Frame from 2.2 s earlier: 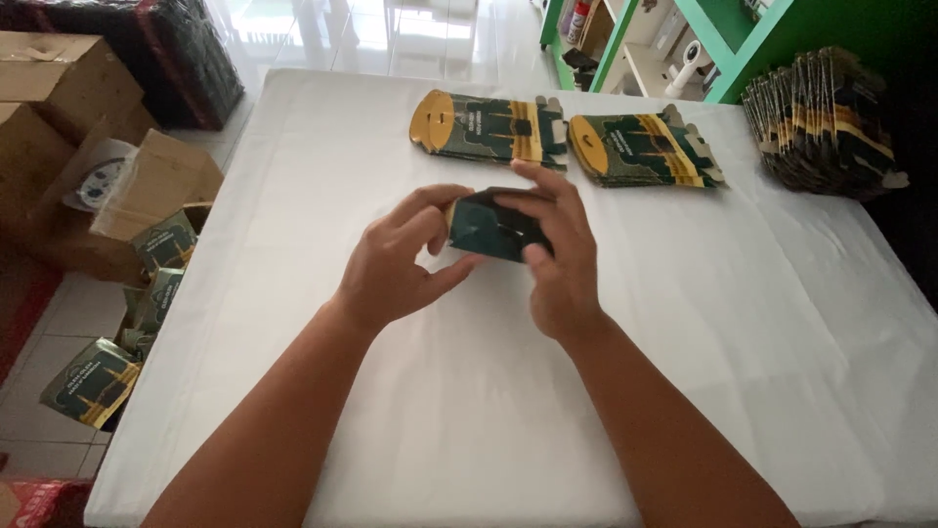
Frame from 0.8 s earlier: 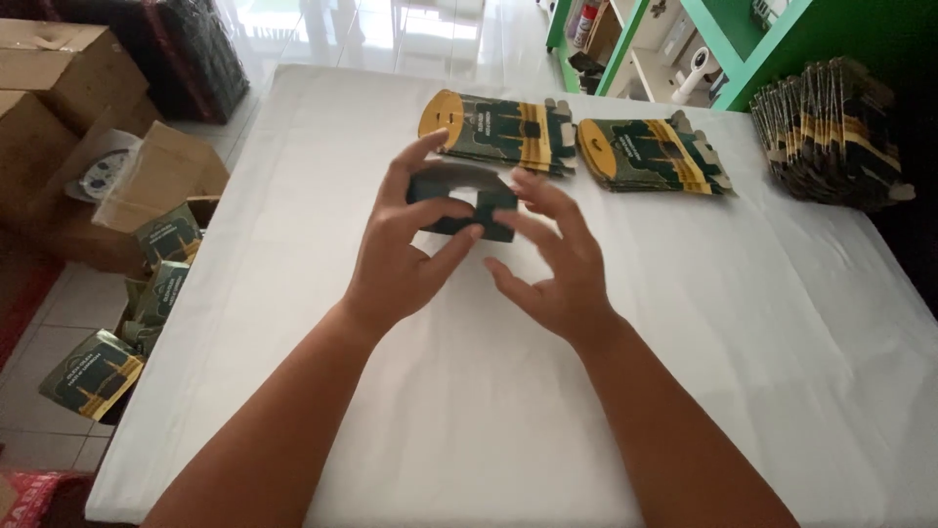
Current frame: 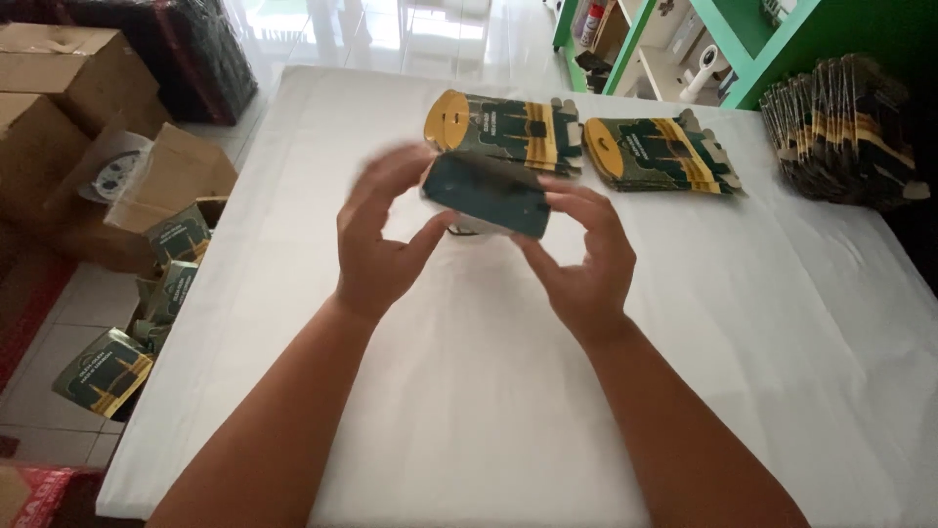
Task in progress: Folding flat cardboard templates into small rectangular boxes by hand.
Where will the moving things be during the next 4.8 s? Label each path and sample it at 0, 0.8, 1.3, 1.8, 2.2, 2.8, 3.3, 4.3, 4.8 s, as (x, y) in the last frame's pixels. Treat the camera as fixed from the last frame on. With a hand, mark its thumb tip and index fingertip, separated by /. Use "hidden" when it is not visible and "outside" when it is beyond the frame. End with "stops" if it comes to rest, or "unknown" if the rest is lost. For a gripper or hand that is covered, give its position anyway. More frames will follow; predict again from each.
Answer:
green and gold cardboard box: (485, 195) (501, 234) (504, 235) (507, 233) (507, 230) (501, 236) (497, 244) (508, 144) (537, 174)
left hand: (458, 206)/(431, 153) (512, 298)/(498, 230) (500, 292)/(497, 244) (500, 288)/(492, 237) (502, 281)/(495, 233) (488, 262)/(472, 190) (472, 280)/(471, 206) (459, 202)/(406, 163) (481, 220)/(435, 172)
right hand: (512, 230)/(548, 197) (535, 329)/(517, 216) (499, 246)/(523, 210) (513, 234)/(526, 205) (510, 238)/(523, 202) (505, 258)/(538, 197) (516, 273)/(537, 203) (526, 227)/(543, 213) (584, 191)/(615, 167)

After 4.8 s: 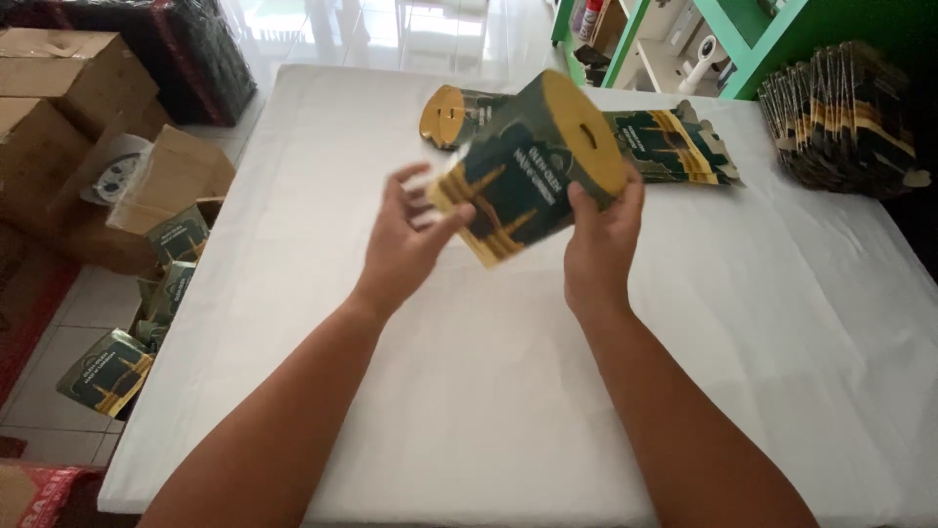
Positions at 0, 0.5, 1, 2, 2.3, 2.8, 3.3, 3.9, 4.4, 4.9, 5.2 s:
green and gold cardboard box: (531, 169) (477, 223) (492, 254) (475, 223) (475, 230) (474, 226) (478, 221) (476, 221) (478, 227) (481, 233) (486, 224)
left hand: (474, 215)/(429, 169) (512, 283)/(447, 158) (500, 289)/(478, 185) (473, 238)/(447, 169) (471, 233)/(414, 160) (448, 223)/(432, 198) (458, 223)/(449, 201) (458, 220)/(442, 197) (454, 213)/(447, 199) (483, 224)/(488, 211) (475, 220)/(480, 206)
right hand: (578, 185)/(608, 160) (509, 260)/(520, 166) (522, 257)/(530, 263) (501, 237)/(497, 219) (500, 242)/(487, 235) (500, 237)/(499, 215) (507, 229)/(506, 192) (511, 227)/(516, 192) (513, 221)/(528, 204) (484, 230)/(489, 192) (504, 229)/(511, 192)

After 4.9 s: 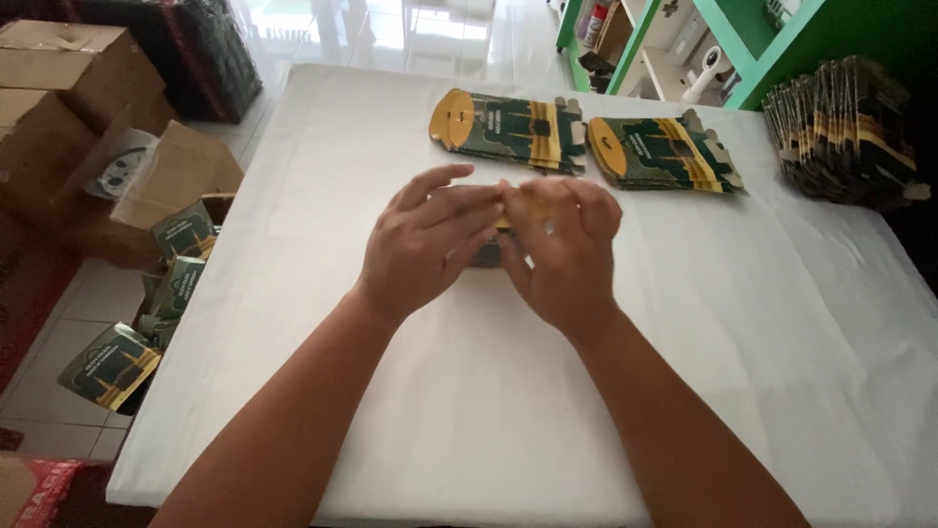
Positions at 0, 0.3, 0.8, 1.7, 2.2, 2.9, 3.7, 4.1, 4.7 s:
green and gold cardboard box: (491, 235) (496, 226) (491, 224) (127, 217) (190, 279) stops
green and gold cardboard box: (507, 128) (507, 128) (507, 128) (507, 128) (507, 128) (506, 130) (495, 168) (483, 199) (500, 207)
left hand: (498, 225)/(504, 212) (490, 221)/(495, 207) (502, 239)/(466, 156) (75, 229)/outside (402, 185)/(370, 132) (474, 256)/(465, 221) (408, 170)/(417, 162) (459, 198)/(451, 189) (494, 228)/(469, 181)
right hand: (498, 231)/(503, 193) (517, 230)/(525, 195) (525, 224)/(534, 188) (508, 260)/(524, 199) (505, 255)/(508, 234) (526, 172)/(511, 136) (546, 177)/(548, 165) (522, 226)/(566, 168) (556, 217)/(548, 179)

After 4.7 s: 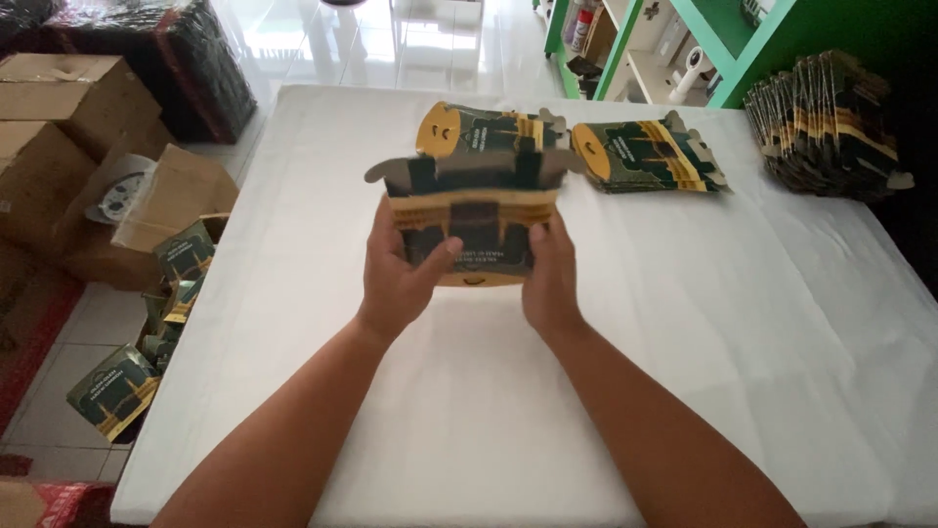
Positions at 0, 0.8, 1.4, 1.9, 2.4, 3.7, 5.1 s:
green and gold cardboard box: (472, 217) (464, 228) (472, 232) (473, 246) (472, 247) (489, 224) (477, 221)
left hand: (465, 238)/(439, 194) (493, 272)/(425, 175) (505, 289)/(399, 167) (447, 290)/(458, 241) (432, 255)/(451, 237) (474, 268)/(480, 227) (435, 254)/(384, 162)
right hand: (528, 224)/(521, 186) (480, 239)/(518, 177) (495, 255)/(488, 213) (496, 263)/(496, 234) (526, 246)/(510, 237) (490, 268)/(501, 236) (477, 266)/(530, 253)

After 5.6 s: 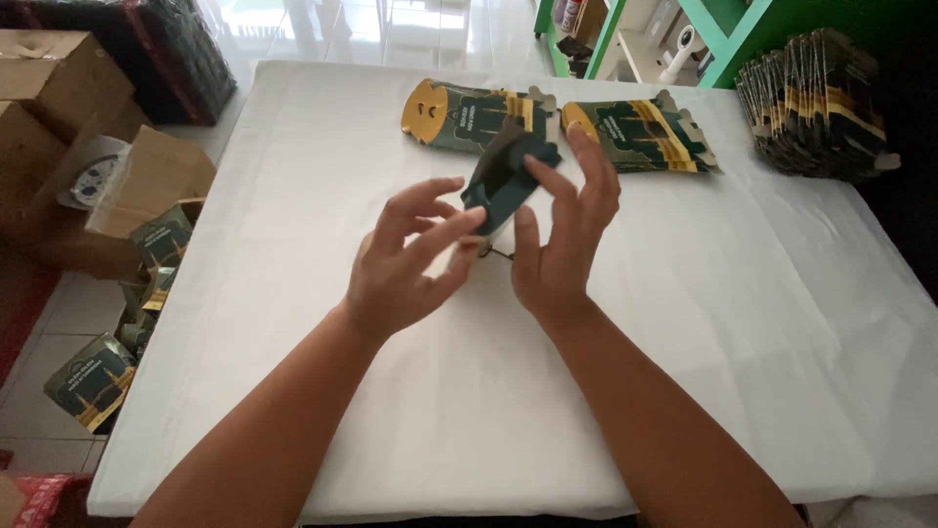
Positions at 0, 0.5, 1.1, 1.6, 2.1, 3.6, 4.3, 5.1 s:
green and gold cardboard box: (506, 183) (473, 186) (472, 186) (469, 187) (482, 206) (480, 215) (461, 210) (455, 212)
left hand: (468, 239)/(482, 216) (473, 244)/(476, 214) (470, 252)/(465, 237) (451, 226)/(424, 195) (450, 227)/(445, 201) (465, 246)/(435, 242) (464, 232)/(473, 198) (466, 239)/(465, 217)
right hand: (530, 206)/(525, 168) (471, 243)/(492, 230) (475, 245)/(486, 229) (451, 349)/(434, 261) (502, 228)/(509, 205) (481, 223)/(496, 244) (492, 226)/(479, 192) (474, 224)/(470, 201)

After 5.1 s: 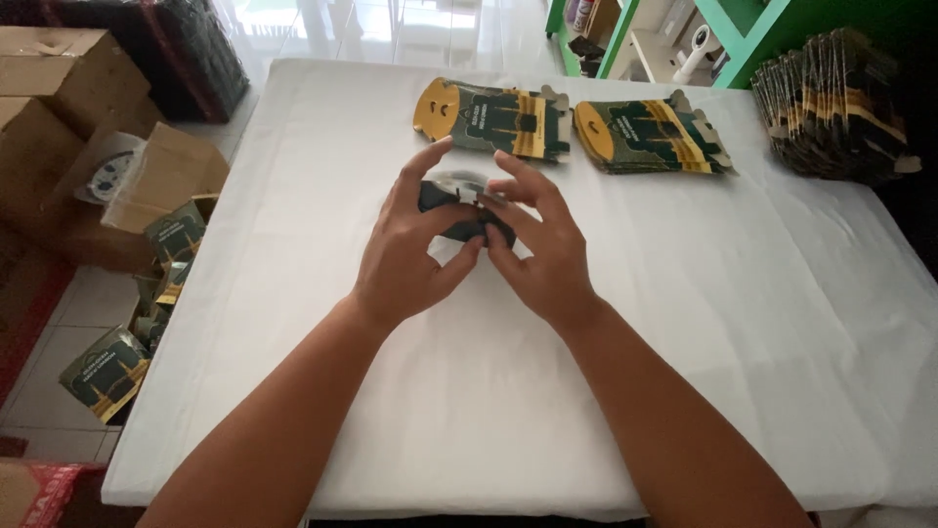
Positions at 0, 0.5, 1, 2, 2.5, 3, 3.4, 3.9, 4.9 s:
green and gold cardboard box: (466, 211) (459, 181) (463, 184) (497, 234) (494, 233) (492, 226) (475, 211) (481, 225) (481, 229)
left hand: (477, 239)/(476, 216) (454, 212)/(430, 161) (444, 208)/(414, 178) (511, 293)/(496, 239) (507, 285)/(489, 238) (505, 279)/(479, 231) (512, 267)/(462, 206) (483, 244)/(446, 166) (498, 264)/(465, 205)
right hand: (485, 223)/(482, 200) (497, 215)/(496, 180) (501, 210)/(509, 172) (555, 247)/(517, 187) (488, 236)/(515, 188) (496, 224)/(527, 166) (456, 267)/(516, 170) (501, 247)/(527, 195) (500, 251)/(511, 206)

